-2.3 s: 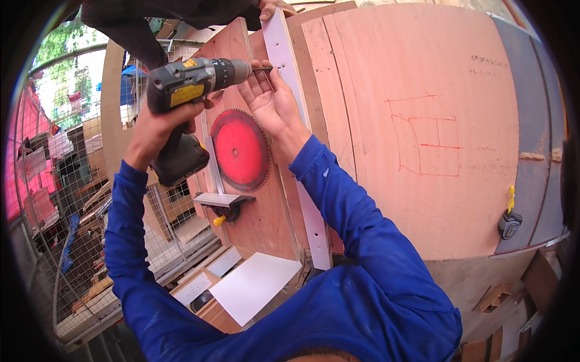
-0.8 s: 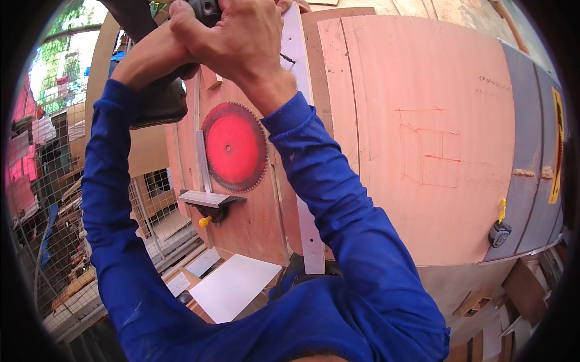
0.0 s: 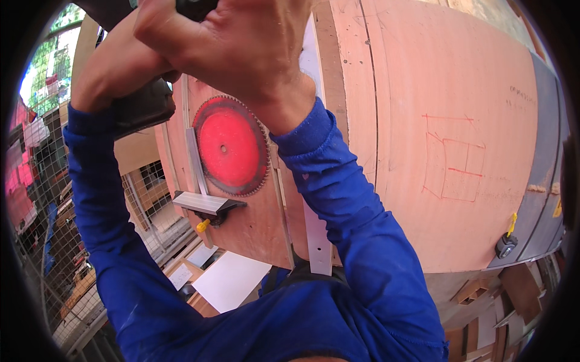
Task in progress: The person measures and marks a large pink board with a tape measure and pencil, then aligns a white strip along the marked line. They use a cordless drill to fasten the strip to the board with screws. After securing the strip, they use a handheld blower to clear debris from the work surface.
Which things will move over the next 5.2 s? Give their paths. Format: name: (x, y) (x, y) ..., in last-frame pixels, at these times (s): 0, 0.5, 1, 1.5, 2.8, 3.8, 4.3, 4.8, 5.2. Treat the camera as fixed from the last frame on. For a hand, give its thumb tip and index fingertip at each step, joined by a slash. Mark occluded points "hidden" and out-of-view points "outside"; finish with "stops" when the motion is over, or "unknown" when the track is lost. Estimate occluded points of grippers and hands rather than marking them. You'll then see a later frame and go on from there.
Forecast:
grey and yellow cordless drill: (163, 54) (165, 41) (173, 50) (157, 191) (161, 184) (199, 192) stops
tape measure with yellow strap: (506, 245) (506, 245) (506, 245) (506, 245) (506, 245) (491, 273) (288, 313) (277, 282) (282, 292)
left hand: (164, 43)/(165, 28) (198, 35)/(199, 30) (215, 39)/(215, 33) (170, 229)/(148, 197) (165, 201)/(144, 180) (289, 299)/(272, 297) (348, 314)/(343, 314) (356, 328)/(356, 328) (419, 321)/(420, 320)
right hand: outside (133, 12)/outside outside (333, 214)/(349, 199) (296, 282)/(308, 278) (474, 285)/(500, 277) (298, 313)/(279, 306) (289, 272)/(269, 261) (314, 286)/(295, 282)

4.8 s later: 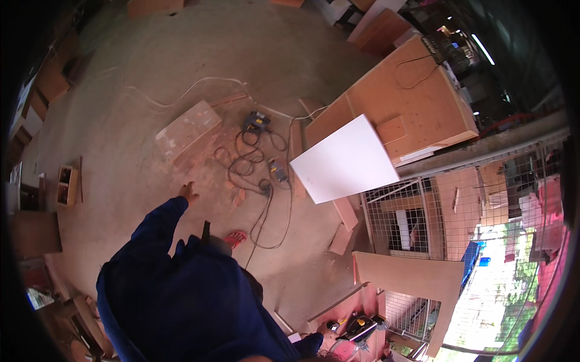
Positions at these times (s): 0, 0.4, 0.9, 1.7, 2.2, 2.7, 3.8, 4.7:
left hand: (197, 197)/(192, 182) (139, 254)/(129, 240) (116, 205)/(112, 194) (95, 107)/(97, 108) (135, 66)/(133, 69) outside (306, 4)/(305, 5) (369, 39)/(367, 39)
right hand: (323, 318)/(337, 329) (304, 314)/(321, 328) (225, 214)/(248, 216) (165, 111)/(169, 115) (219, 51)/(217, 55) (223, 40)/(221, 44) (311, 23)/(309, 26) (397, 57)/(396, 60)

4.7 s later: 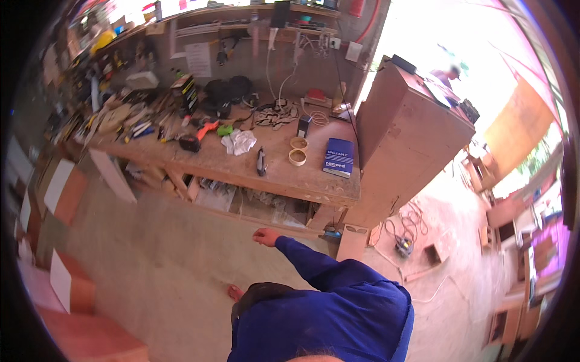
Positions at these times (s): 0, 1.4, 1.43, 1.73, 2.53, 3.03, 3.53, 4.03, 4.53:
black handheld blower: (222, 93) (215, 83) (215, 82) (201, 87) (140, 109) (125, 171) (136, 166) (187, 194) hidden
left hand: (244, 325)/(245, 326) (134, 221)/(138, 222) (130, 214)/(134, 216) (124, 149)/(126, 151) (168, 107)/(174, 109) (162, 163)/(166, 171) (166, 157)/(170, 163) (248, 83)/(251, 86) (270, 100)/(270, 98)
right hand: (254, 238)/(255, 236) (213, 79)/(217, 80) (211, 79)/(215, 80) (197, 78)/(200, 80) (147, 133)/(154, 135) (137, 201)/(144, 204) (149, 202)/(156, 206) (189, 235)/(190, 241) (186, 239)/(185, 243)

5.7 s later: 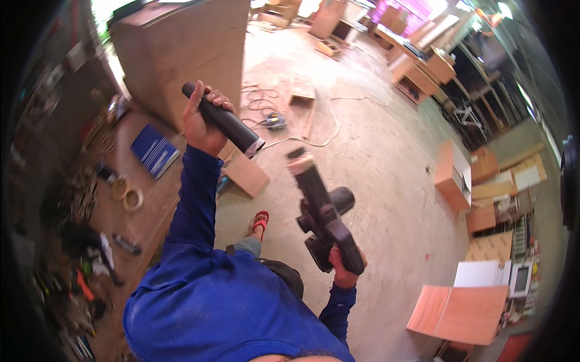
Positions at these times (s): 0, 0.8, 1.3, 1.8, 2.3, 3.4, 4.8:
black handheld blower: (324, 215) (398, 107) (405, 82) (403, 52) (401, 38) (367, 8) outside
black blower nozzle tube: (225, 120) (377, 50) (386, 37) (389, 20) (387, 13) outside outside
left hand: (196, 85)/(205, 91) (370, 33)/(373, 36) (381, 26)/(383, 29) (389, 16)/(388, 17) (388, 11)/(387, 11) outside outside
right hand: (329, 252)/(337, 247) (409, 122)/(408, 120) (414, 90)/(414, 89) (412, 56)/(410, 57) (407, 43)/(407, 43) (376, 10)/(374, 10) outside

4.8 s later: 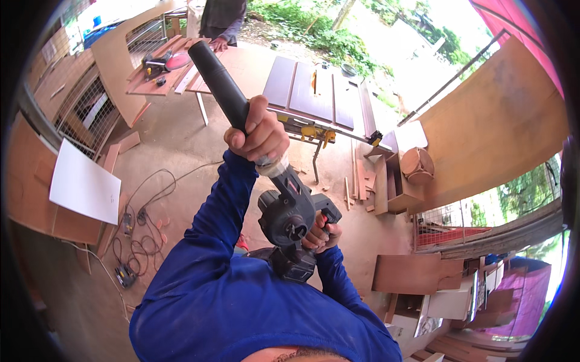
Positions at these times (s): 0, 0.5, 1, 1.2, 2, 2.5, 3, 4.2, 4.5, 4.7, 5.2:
black handheld blower: (292, 215) (295, 128) (273, 106) (289, 100) (279, 97) (282, 91) (279, 95) (206, 86) (210, 73) (221, 70) (223, 70)
black blower nozzle tube: (227, 95) (314, 89) (299, 86) (317, 86) (299, 81) (301, 73) (300, 78) (215, 61) (225, 52) (241, 52) (252, 59)
left hand: (239, 139)/(248, 127) (272, 140)/(270, 137) (272, 114)/(267, 114) (287, 107)/(281, 107) (277, 102)/(273, 102) (280, 99)/(276, 99) (277, 101)/(272, 102) (207, 90)/(203, 95) (209, 79)/(206, 82) (217, 75)/(214, 77) (217, 73)/(214, 73)
right hand: (332, 227)/(324, 226) (283, 133)/(283, 133) (288, 107)/(282, 111) (305, 108)/(303, 115) (309, 118)/(303, 125) (314, 130)/(309, 138) (318, 176)/(317, 182) (310, 187)/(310, 192) (295, 173)/(295, 179) (288, 170)/(287, 176) (272, 185)/(272, 191)

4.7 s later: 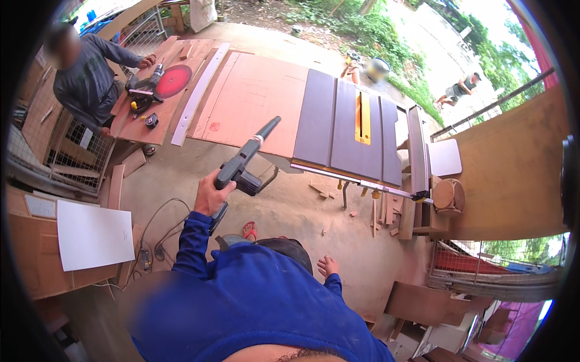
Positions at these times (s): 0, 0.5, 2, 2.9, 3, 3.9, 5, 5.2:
black handheld blower: (237, 168) (242, 175) (353, 192) (316, 210) (318, 204) (338, 181) (178, 156) (182, 126)
black blower nozzle tube: (268, 128) (290, 150) (383, 174) (341, 164) (344, 163) (359, 159) (207, 121) (211, 98)
left hand: (232, 183)/(227, 182) (233, 186)/(227, 181) (347, 205)/(340, 199) (318, 226)/(307, 228) (318, 219)/(307, 219) (340, 188)/(330, 181) (175, 164)/(169, 160) (176, 130)/(171, 128)
right hand: (326, 255)/(323, 257) (306, 267)/(305, 269) (363, 176)/(358, 175) (306, 162)/(301, 163) (307, 162)/(301, 163) (311, 165)/(304, 168) (304, 155)/(313, 148) (295, 158)/(311, 145)

